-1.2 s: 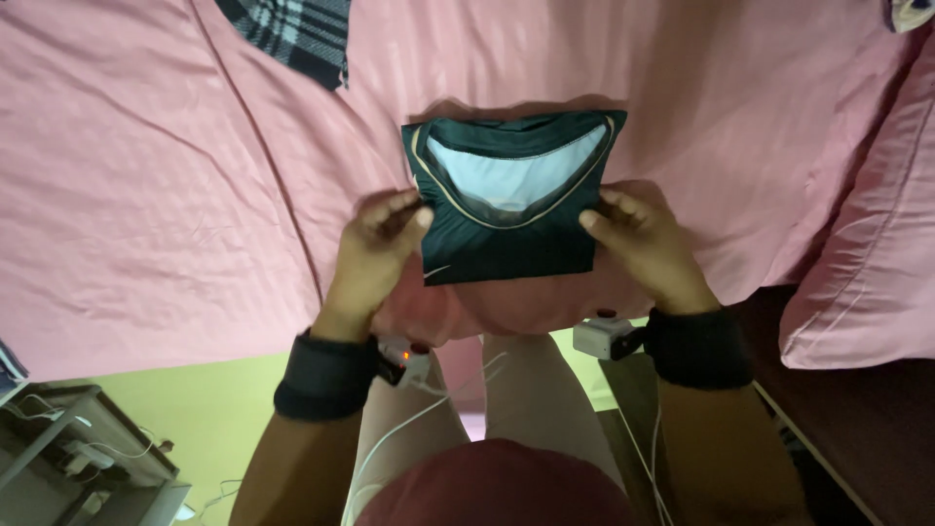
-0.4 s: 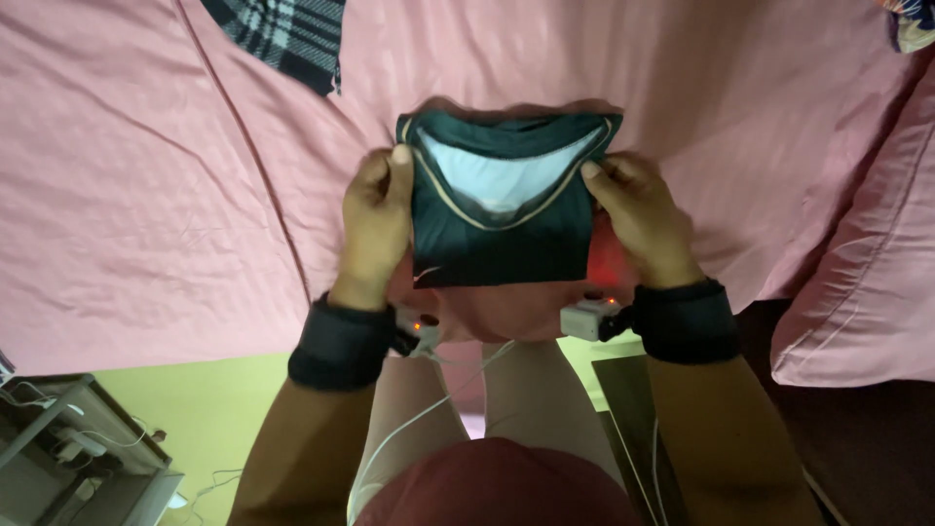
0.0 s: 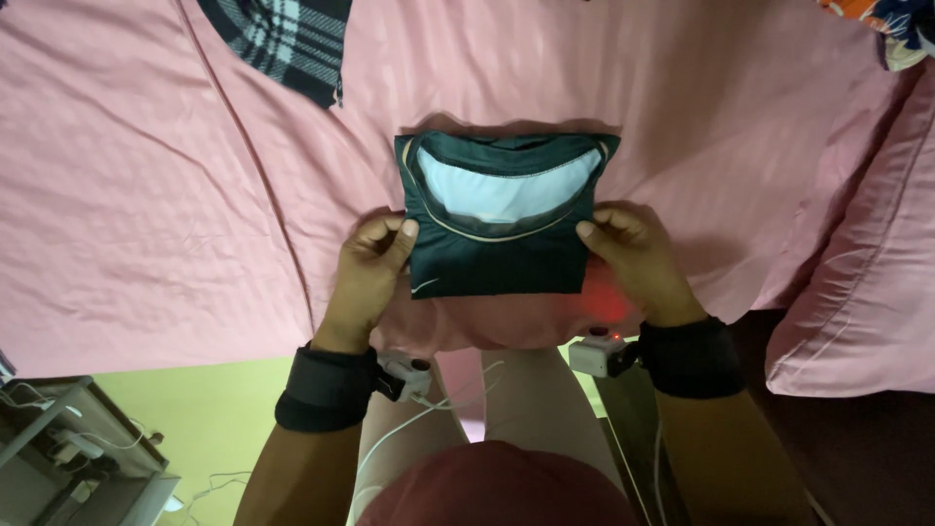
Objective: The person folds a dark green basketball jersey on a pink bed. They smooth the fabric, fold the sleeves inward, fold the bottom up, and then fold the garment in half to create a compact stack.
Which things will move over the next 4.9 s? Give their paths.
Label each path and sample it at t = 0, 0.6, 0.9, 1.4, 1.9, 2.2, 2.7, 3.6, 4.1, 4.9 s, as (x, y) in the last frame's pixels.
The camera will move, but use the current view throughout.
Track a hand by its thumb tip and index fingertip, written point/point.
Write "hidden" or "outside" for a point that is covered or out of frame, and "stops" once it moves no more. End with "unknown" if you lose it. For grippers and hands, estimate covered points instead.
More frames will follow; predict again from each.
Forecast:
dark green folded jersey: (503, 218) (484, 255) (374, 305) outside outside outside outside outside outside outside
left hand: (413, 227)/(420, 229) (414, 301)/(404, 218) (313, 364)/(298, 270) outside outside outside outside outside outside outside
right hand: (581, 228)/(575, 223) (557, 294)/(555, 203) (490, 324)/(480, 231) (127, 320)/(39, 224) outside outside outside outside outside outside

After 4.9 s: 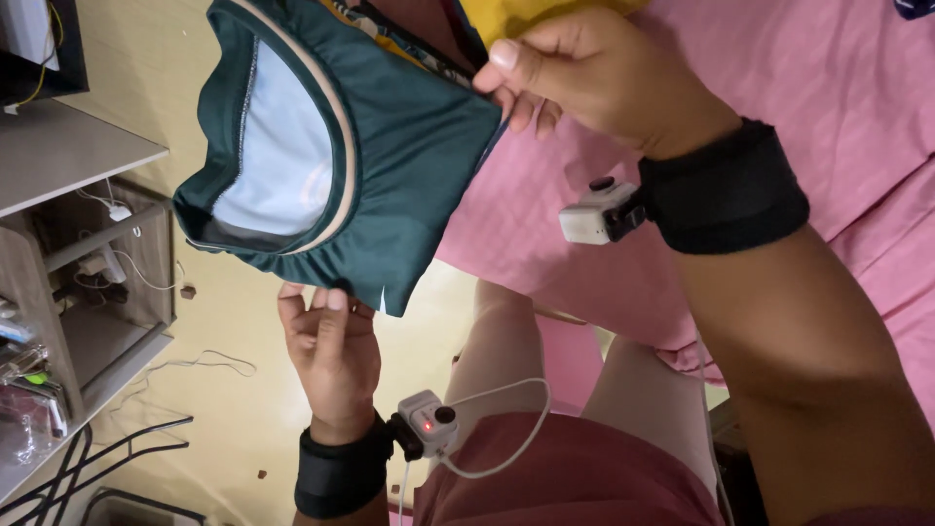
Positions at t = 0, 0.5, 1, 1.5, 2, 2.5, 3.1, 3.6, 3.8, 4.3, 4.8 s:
dark green folded jersey: (336, 158) (326, 143) (312, 147) (302, 155) outside stops
left hand: (338, 300)/(302, 273) (363, 296)/(352, 290) (353, 293)/(358, 285) (354, 293)/(368, 275) (372, 285)/(251, 248) (444, 267)/(284, 171) (400, 336)/(365, 320) (281, 258)/(279, 255) (245, 236)/(234, 239) (278, 224)/(272, 231) (305, 233)/(296, 223)
right hand: (498, 70)/(486, 93) (485, 106)/(473, 87) (506, 74)/(487, 72) (466, 126)/(462, 111) (403, 156)/(369, 73) (367, 225)/(323, 141) (498, 147)/(482, 87) (534, 203)/(524, 186) (560, 211)/(551, 195) (567, 217)/(560, 199) (538, 223)/(533, 206)

